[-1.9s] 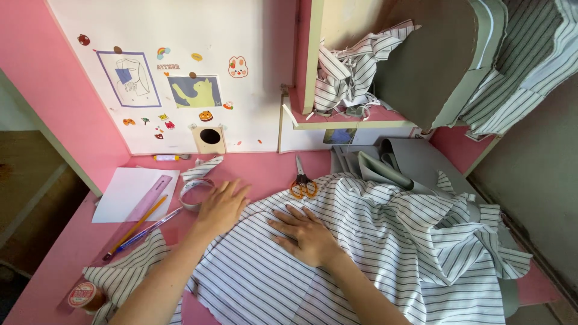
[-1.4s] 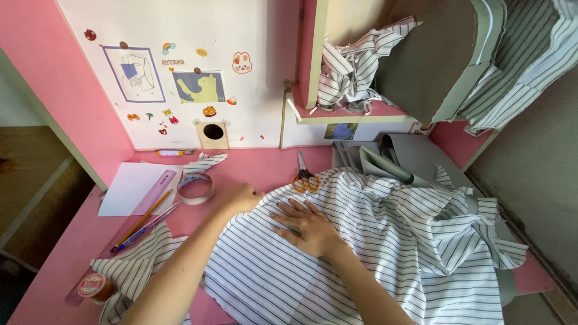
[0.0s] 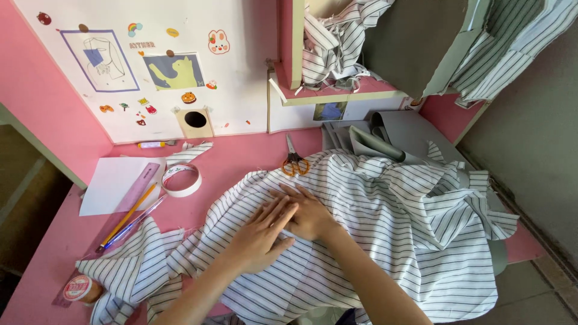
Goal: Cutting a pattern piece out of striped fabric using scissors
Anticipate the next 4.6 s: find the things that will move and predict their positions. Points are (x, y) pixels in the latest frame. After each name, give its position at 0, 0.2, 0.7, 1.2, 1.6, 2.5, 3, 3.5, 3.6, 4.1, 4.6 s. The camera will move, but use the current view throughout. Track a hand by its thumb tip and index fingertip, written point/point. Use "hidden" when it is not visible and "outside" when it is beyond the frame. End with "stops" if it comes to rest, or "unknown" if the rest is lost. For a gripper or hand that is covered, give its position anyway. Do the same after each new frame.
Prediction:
large striped fabric: (370, 226) (363, 227) (365, 239) (366, 244) (362, 246) (363, 236) (368, 235) (364, 230) (362, 228) (374, 223) (373, 225)
rounded striped fabric piece: (266, 246) (259, 248) (250, 251) (256, 250) (255, 252) (259, 247) (261, 250) (264, 246) (268, 243) (271, 238) (262, 240)
left hand: (293, 233)/(296, 200) (274, 232)/(263, 197) (254, 242)/(243, 203) (277, 271)/(278, 235) (239, 248)/(247, 222) (240, 237)/(251, 229) (249, 243)/(255, 228) (298, 248)/(294, 215) (309, 241)/(303, 209) (308, 232)/(297, 197) (297, 238)/(287, 202)
right hand: (276, 219)/(268, 201) (272, 221)/(263, 199) (234, 285)/(257, 231) outside/(229, 306) outside outside outside (383, 214)/(389, 188) (386, 205)/(391, 182) (356, 180)/(355, 176) (306, 199)/(304, 197)

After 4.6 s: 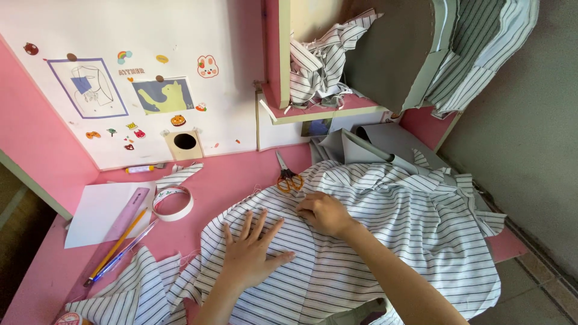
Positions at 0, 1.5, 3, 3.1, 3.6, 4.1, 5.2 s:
orange-handled scissors: (287, 176) (279, 171) outside outside outside outside outside
large striped fabric: (366, 235) (364, 237) (364, 237) (364, 237) (360, 246) (360, 243) (359, 239)
rounded striped fabric piece: (264, 262) (264, 262) (264, 262) (264, 262) (250, 270) (251, 264) (251, 261)
left hand: (295, 253)/(282, 218) (282, 263)/(262, 220) outside outside outside outside outside
right hand: (300, 213)/(298, 212) (283, 183)/(287, 176) outside outside outside outside outside

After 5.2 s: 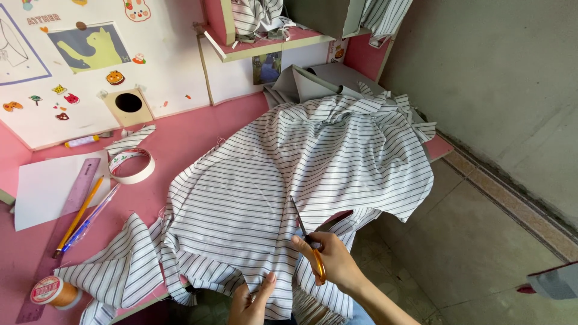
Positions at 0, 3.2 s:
orange-handled scissors: (309, 242) (272, 162)
right hand: (289, 234)/(313, 257) (252, 164)/(271, 172)

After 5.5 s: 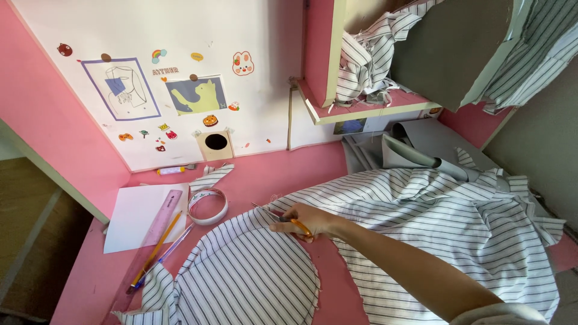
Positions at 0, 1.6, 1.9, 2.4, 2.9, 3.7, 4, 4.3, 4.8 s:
orange-handled scissors: (289, 222) (412, 150) (425, 181) (431, 184) (437, 186) (413, 192) (418, 195) (442, 200) (372, 243)
large striped fabric: (433, 230) (459, 178) (461, 190) (480, 201) (478, 208) (469, 225) stops
rounded striped fabric piece: (248, 275) (248, 275) (248, 275) (248, 275) (248, 275) (299, 248) (310, 249) (316, 285) (241, 6)
right hand: (270, 230)/(292, 235) (413, 151)/(431, 128) (424, 188)/(414, 168) (371, 170)/(368, 162) (374, 166)/(374, 170) (413, 197)/(412, 180) (421, 203)/(419, 186) (433, 213)/(434, 192) (363, 255)/(345, 205)

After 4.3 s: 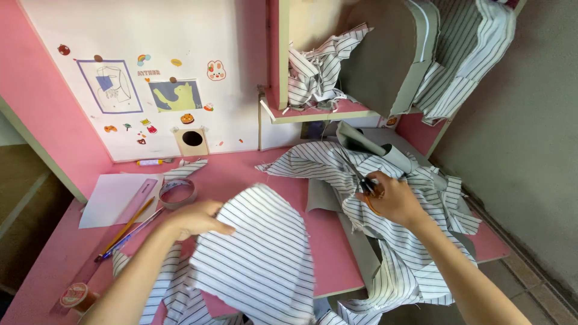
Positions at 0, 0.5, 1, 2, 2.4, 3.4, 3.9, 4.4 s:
orange-handled scissors: (366, 185) (282, 199) (345, 178) (295, 251) (310, 230) (280, 224) (307, 223) (305, 231)
rounded striped fabric piece: (257, 253) (176, 22) (190, 117) (198, 230) (212, 238) (206, 240) (229, 247) (229, 247)
striped fabric scrap: (154, 284) (154, 284) (154, 284) (154, 284) (154, 284) (154, 284) (131, 311) (148, 309)
left hand: (238, 233)/(234, 219) (129, 45)/(118, 60) (157, 141)/(145, 125) (180, 247)/(162, 236) (205, 226)/(203, 209) (212, 257)/(204, 234) (179, 280)/(176, 277) (150, 269)/(150, 268)
right hand: (359, 196)/(364, 181) (281, 213)/(271, 176) (341, 185)/(324, 177) (293, 241)/(287, 268) (298, 235)/(290, 221) (269, 237)/(279, 207) (296, 231)/(308, 204) (299, 242)/(310, 213)

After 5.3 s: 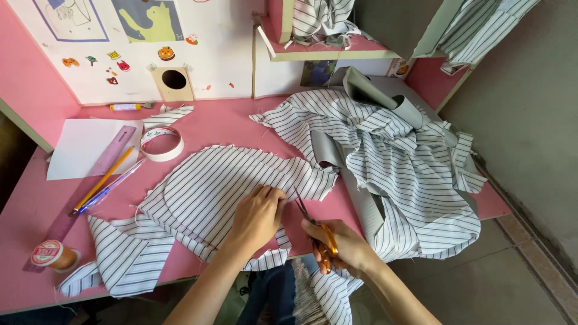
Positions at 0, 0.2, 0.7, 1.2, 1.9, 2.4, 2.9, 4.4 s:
orange-handled scissors: (313, 227) (306, 217) (302, 210) (305, 216) (304, 206) (301, 188) (301, 202) (287, 195)
rounded striped fabric piece: (217, 199) (216, 198) (220, 195) (217, 194) (216, 194) (212, 198) (204, 204) (205, 205)
left hand: (283, 201)/(281, 201) (280, 206)/(281, 200) (278, 205)/(279, 201) (276, 210)/(279, 203) (279, 208)/(276, 203) (274, 207)/(273, 208) (261, 221)/(262, 223) (262, 222)/(261, 226)
right hand: (302, 221)/(315, 257) (291, 214)/(303, 234) (289, 198)/(300, 225) (285, 212)/(287, 218) (302, 207)/(289, 204) (276, 183)/(307, 205) (280, 201)/(307, 216) (262, 194)/(291, 204)

